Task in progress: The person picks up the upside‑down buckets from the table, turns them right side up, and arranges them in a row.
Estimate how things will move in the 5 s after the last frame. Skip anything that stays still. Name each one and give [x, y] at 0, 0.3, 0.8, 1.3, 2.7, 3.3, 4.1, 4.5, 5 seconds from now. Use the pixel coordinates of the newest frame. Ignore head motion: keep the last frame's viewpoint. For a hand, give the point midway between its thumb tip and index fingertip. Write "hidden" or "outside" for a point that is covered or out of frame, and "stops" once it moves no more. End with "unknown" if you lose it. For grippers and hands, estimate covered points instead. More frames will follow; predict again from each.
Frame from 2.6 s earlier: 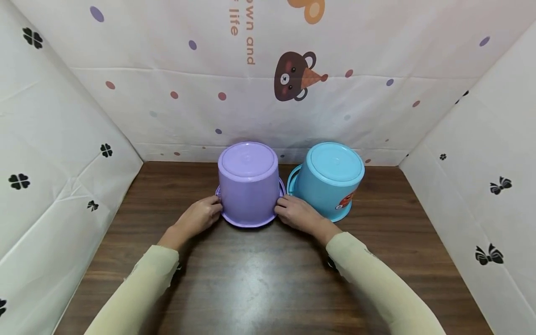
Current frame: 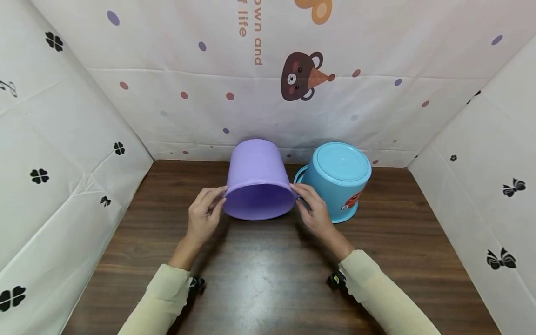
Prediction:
purple plastic bucket: [259, 181] [260, 181] [259, 184] [261, 193] [259, 181] [256, 175] [251, 178] [251, 181] [251, 184]
left hand: [225, 195] [224, 197] [224, 198] [224, 190] [215, 165] [215, 152] [212, 155] [213, 159] [213, 163]
right hand: [295, 195] [296, 195] [298, 196] [302, 193] [303, 167] [298, 154] [289, 154] [289, 157] [289, 159]

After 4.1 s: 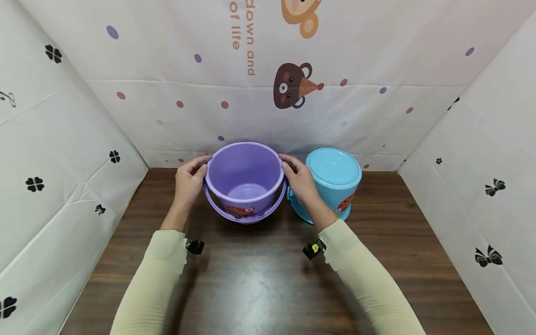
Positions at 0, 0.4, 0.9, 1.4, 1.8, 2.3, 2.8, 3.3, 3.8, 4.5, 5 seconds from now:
left hand: [208, 161] [208, 165] [208, 168] [210, 168] [218, 184] [217, 189] [218, 182] [218, 174] [218, 172] stops
right hand: [282, 159] [282, 162] [282, 164] [285, 169] [278, 181] [277, 183] [276, 179] [273, 172] stops

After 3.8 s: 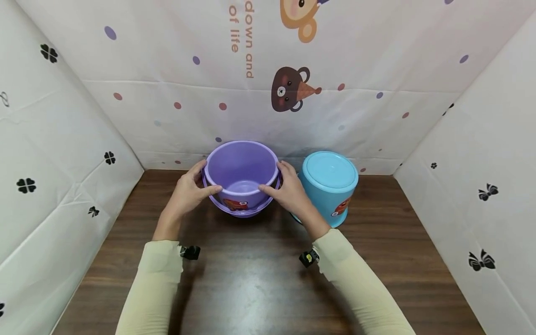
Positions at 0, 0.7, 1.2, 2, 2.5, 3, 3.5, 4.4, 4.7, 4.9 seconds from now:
left hand: [215, 174] [214, 172] [212, 172] [212, 172] [222, 177] [245, 192] [270, 207] [297, 225] stops
right hand: [270, 174] [269, 173] [270, 172] [286, 181] [303, 197] [325, 203] [342, 213] [354, 221] stops

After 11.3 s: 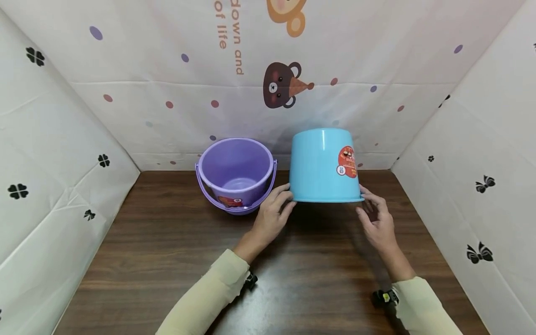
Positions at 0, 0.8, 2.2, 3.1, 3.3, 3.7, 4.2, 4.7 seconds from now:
blue plastic bucket: [324, 168] [328, 170] [324, 180] [326, 180] stops
left hand: [297, 202] [293, 187] [283, 175] [289, 165] [290, 164] [291, 158] [292, 154] [293, 153]
right hand: [365, 203] [369, 195] [376, 178] [375, 165] [373, 163] [371, 156] [368, 154] [365, 153]

